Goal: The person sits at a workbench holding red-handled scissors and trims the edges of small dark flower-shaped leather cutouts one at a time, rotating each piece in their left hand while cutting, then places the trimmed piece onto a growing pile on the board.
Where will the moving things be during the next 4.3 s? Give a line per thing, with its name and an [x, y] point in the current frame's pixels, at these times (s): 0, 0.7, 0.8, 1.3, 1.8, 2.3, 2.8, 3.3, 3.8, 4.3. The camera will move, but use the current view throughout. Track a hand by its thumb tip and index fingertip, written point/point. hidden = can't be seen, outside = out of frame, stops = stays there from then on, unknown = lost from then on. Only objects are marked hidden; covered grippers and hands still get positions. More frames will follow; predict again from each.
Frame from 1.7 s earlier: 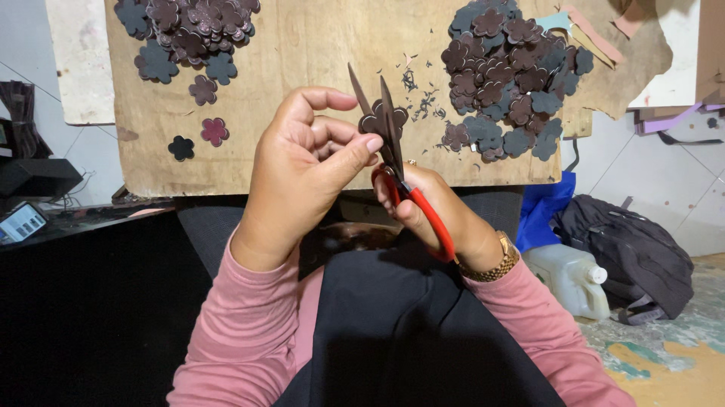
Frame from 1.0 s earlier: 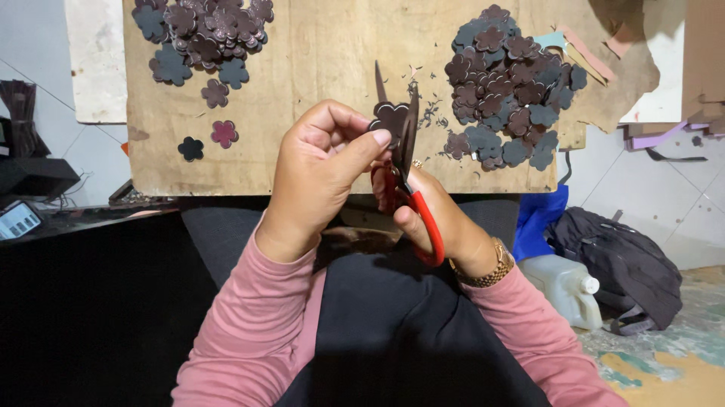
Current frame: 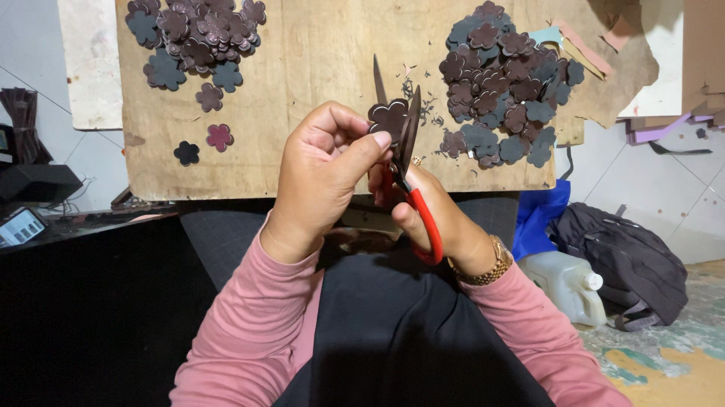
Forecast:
red-handled scissors: [401, 181] [406, 181] [407, 181] [405, 183] [466, 118] [440, 92] [433, 90] [419, 140] [407, 182] [399, 190]
dark brown leather flower cutout: [390, 120] [396, 132] [397, 131] [390, 134] [382, 129] [348, 114] [342, 113] [359, 103] [386, 127] [384, 137]
left hand: [381, 138]/[370, 133] [386, 147]/[373, 141] [386, 148]/[373, 141] [384, 146]/[381, 133] [367, 139]/[364, 135] [342, 121]/[351, 120] [335, 118]/[343, 115] [346, 119]/[344, 95] [372, 141]/[362, 125] [368, 150]/[361, 137]
right hand: [402, 216]/[373, 172] [408, 217]/[378, 176] [410, 217]/[378, 174] [410, 216]/[378, 181] [405, 147]/[402, 134] [371, 133]/[384, 110] [367, 130]/[382, 114] [384, 182]/[384, 142] [387, 223]/[376, 173] [387, 231]/[375, 193]

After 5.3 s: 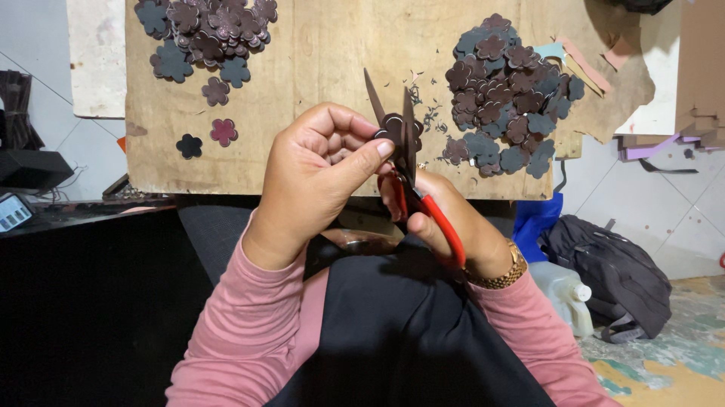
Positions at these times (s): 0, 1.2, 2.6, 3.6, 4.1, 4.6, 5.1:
red-handled scissors: [408, 188] [492, 122] [388, 188] [383, 201] [382, 188] [457, 166] [481, 157]
dark brown leather flower cutout: [399, 135] [386, 118] [349, 128] [363, 147] [360, 132] [398, 146] [423, 157]
left hand: [381, 146]/[374, 135] [381, 123]/[384, 119] [347, 140]/[342, 116] [348, 162]/[321, 122] [350, 148]/[333, 135] [386, 155]/[374, 123] [404, 165]/[403, 157]
right hand: [414, 225]/[375, 178] [429, 142]/[444, 129] [368, 225]/[364, 173] [368, 238]/[358, 199] [371, 227]/[363, 198] [416, 186]/[419, 177] [427, 174]/[440, 158]

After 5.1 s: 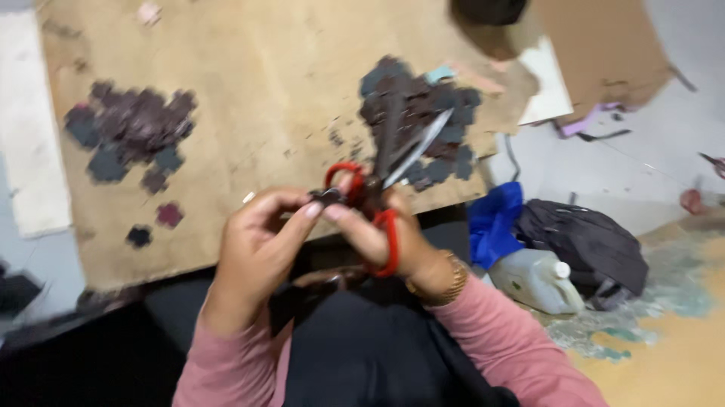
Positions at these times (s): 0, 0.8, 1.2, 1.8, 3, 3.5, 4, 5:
red-handled scissors: [375, 187] [314, 228] [310, 230] [308, 231] [309, 230] [307, 234] [310, 234] [310, 228]
dark brown leather flower cutout: [327, 199] [283, 175] [288, 181] [288, 179] [286, 180] [284, 185] [288, 186] [286, 176]
left hand: [313, 210]/[312, 203] [265, 193]/[270, 192] [270, 199]/[273, 197] [272, 199]/[275, 196] [272, 200]/[271, 195] [270, 205]/[268, 201] [279, 207]/[269, 199] [279, 196]/[272, 192]
right hand: [334, 213]/[341, 197] [301, 270]/[296, 231] [295, 267]/[294, 234] [295, 263]/[302, 245] [303, 255]/[307, 250] [311, 264]/[297, 249] [308, 262]/[304, 250] [301, 259]/[295, 230]

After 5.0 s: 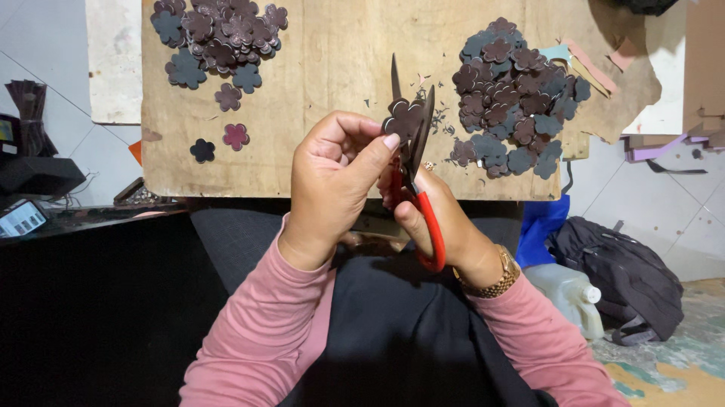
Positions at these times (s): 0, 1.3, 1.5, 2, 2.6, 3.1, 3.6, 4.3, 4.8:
red-handled scissors: [409, 183] [408, 181] [412, 182] [471, 123] [491, 102] [412, 65] [400, 83] [404, 185] [405, 184]
dark brown leather flower cutout: [403, 120] [398, 120] [389, 112] [401, 129] [348, 109] [360, 118] [372, 127] [372, 136] [384, 149]
left hand: [389, 140]/[382, 134] [387, 139]/[379, 128] [379, 135]/[373, 112] [393, 146]/[390, 133] [351, 120]/[356, 117] [363, 128]/[361, 115] [373, 134]/[372, 119] [369, 139]/[364, 118] [383, 148]/[375, 141]
right hand: [403, 214]/[382, 183] [406, 206]/[389, 192] [403, 211]/[387, 191] [410, 144]/[422, 128] [421, 130]/[435, 118] [432, 83]/[451, 55] [431, 87]/[436, 71] [397, 214]/[379, 170] [398, 211]/[376, 156]

